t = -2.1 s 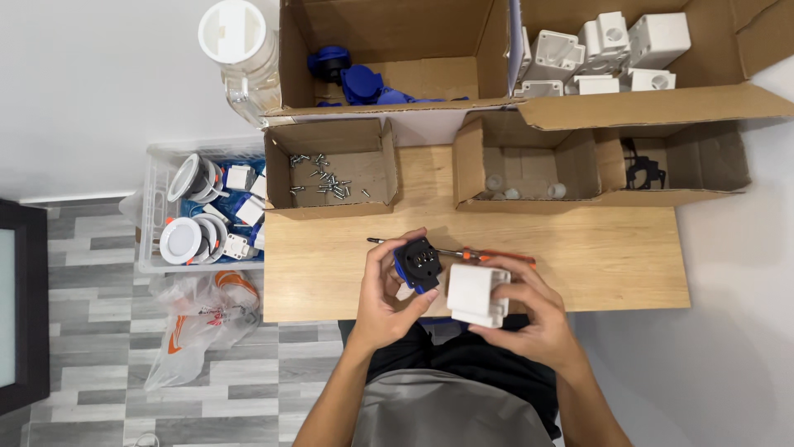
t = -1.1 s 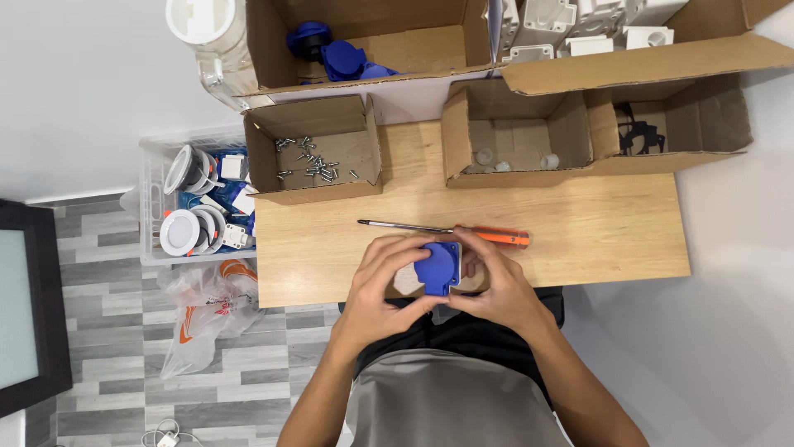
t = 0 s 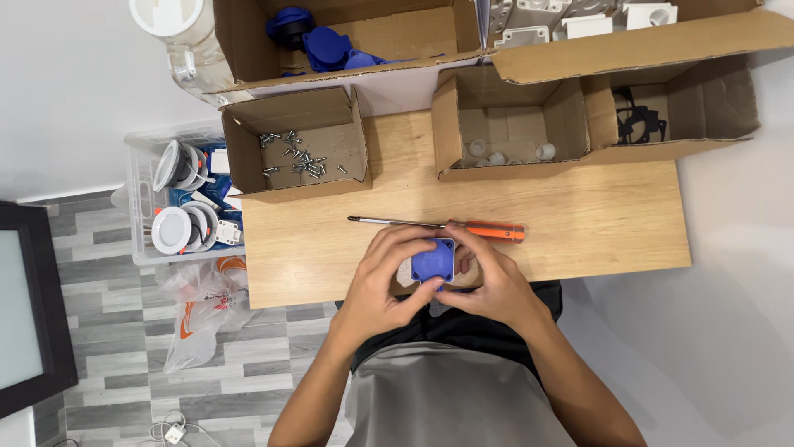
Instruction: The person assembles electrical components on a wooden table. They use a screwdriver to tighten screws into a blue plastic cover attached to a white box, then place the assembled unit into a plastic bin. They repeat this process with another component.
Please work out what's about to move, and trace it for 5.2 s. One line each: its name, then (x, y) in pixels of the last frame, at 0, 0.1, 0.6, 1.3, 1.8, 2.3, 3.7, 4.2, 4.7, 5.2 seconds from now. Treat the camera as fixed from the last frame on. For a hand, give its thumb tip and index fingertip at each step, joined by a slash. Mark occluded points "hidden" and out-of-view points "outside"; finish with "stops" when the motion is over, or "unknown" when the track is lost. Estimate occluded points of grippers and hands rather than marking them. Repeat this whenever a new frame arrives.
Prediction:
white plastic box: (448, 261) (449, 260) (442, 261) (433, 269) hidden hidden hidden hidden hidden hidden
orange-handled screwdriver: (444, 226) (444, 226) (444, 226) (444, 226) (444, 226) (448, 226) (513, 256) (527, 256) (619, 273) (553, 238)
small metal screw: hidden hidden hidden hidden hidden hidden (372, 236) (380, 239) (435, 270) (447, 280)
left hand: (447, 285)/(440, 250) (447, 285)/(441, 250) (445, 290)/(441, 254) (295, 169)/(297, 158) (294, 152)/(298, 146) (314, 162)/(329, 153) (372, 244)/(377, 236) (379, 246)/(384, 239) (444, 285)/(438, 263) (477, 308)/(462, 252)
right hand: (436, 292)/(450, 229) (437, 293)/(450, 231) (436, 294)/(450, 232) (433, 295)/(449, 246) (437, 299)/(455, 242) (485, 250)/(489, 227) (568, 283)/(582, 271) (590, 271)/(605, 278) (723, 315)/(692, 241) (562, 252)/(637, 187)

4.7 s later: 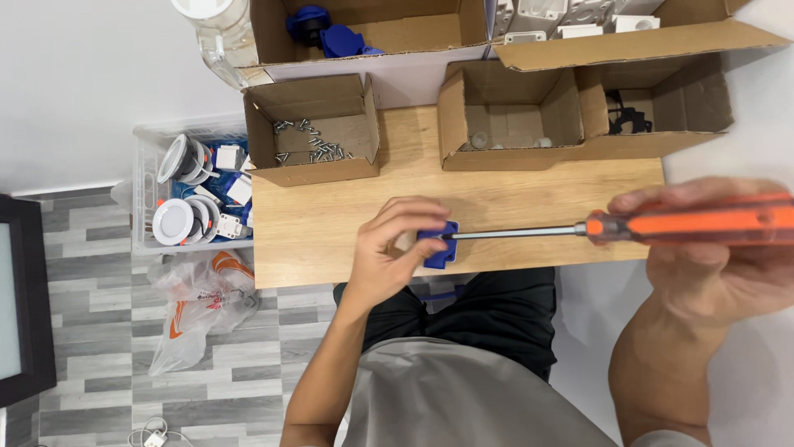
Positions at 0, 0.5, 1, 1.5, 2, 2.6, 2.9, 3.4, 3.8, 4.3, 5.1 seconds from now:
orange-handled screwdriver: (614, 227) (557, 182) (520, 174) (529, 181) (532, 181) (531, 172) (526, 162) (542, 179) (522, 170) (526, 174) (514, 178)
small metal screw: (443, 236) (461, 223) (464, 222) (463, 220) (458, 221) stops
left hand: (451, 251)/(446, 229) (480, 279)/(468, 225) (481, 271)/(465, 227) stops
right hand: (705, 255)/(677, 199) (565, 196)/(630, 124) (529, 201)/(548, 118) (467, 205)/(521, 124) (541, 209)/(517, 128) (481, 225)/(534, 123) (534, 188)/(518, 100) (486, 207)/(535, 107) (500, 191)/(513, 117) (476, 203)/(510, 107) (522, 200)/(503, 130)

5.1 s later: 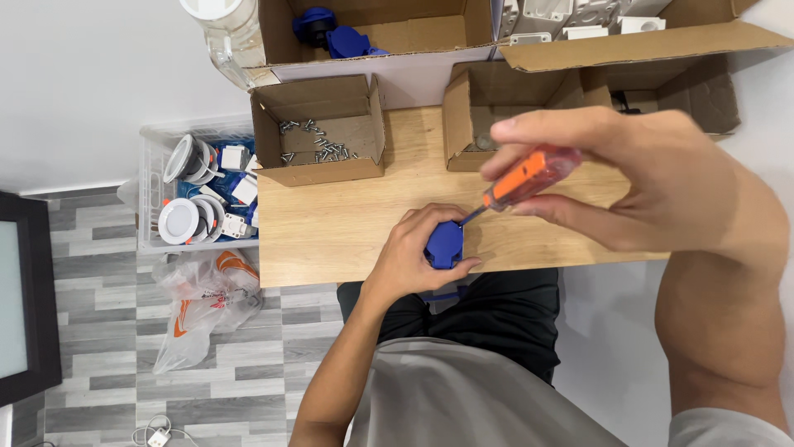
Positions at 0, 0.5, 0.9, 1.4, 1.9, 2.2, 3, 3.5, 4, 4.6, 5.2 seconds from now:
orange-handled screwdriver: (520, 181) (521, 175) (514, 179) (515, 175) (514, 181) (517, 176) (516, 173) (516, 181) (513, 191) (509, 187) (551, 211)
left hand: (482, 269)/(466, 228) (480, 270)/(464, 228) (481, 270)/(465, 228) (480, 270)/(463, 229) (482, 269)/(465, 229) (481, 270)/(465, 229) (482, 270)/(465, 229) (482, 270)/(465, 228) (481, 270)/(467, 228) (487, 261)/(458, 228) (467, 234)/(444, 210)
right hand: (527, 203)/(509, 133) (454, 214)/(511, 124) (521, 202)/(501, 133) (452, 215)/(501, 132) (516, 212)/(496, 142) (479, 199)/(493, 129) (488, 203)/(494, 137) (477, 207)/(490, 144) (503, 212)/(504, 152) (487, 206)/(519, 143) (536, 229)/(554, 198)

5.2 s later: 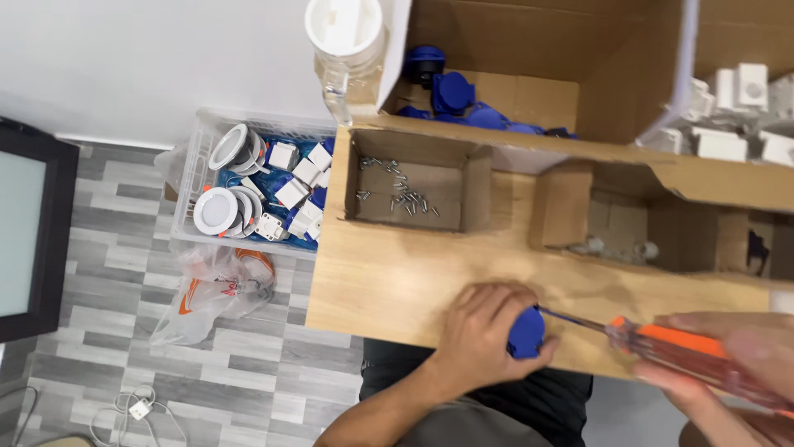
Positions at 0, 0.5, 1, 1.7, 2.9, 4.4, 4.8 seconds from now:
blue socket cover with black insert: (526, 333) (522, 321) (521, 314) (520, 321) (551, 357) stops
orange-handled screwdriver: (670, 350) (675, 397) (651, 356) (581, 235) (734, 401) outside outside
small metal screw: (435, 212) (435, 212) (435, 212) (439, 199) (526, 307) (507, 342) (527, 362)
left hand: (558, 341)/(536, 306) (551, 324)/(533, 297) (557, 328)/(533, 296) (567, 363)/(535, 298) (558, 340)/(556, 334) (521, 362)/(518, 365) (542, 382)/(535, 378)
right hand: (647, 366)/(675, 335) (784, 278)/(727, 287) unknown

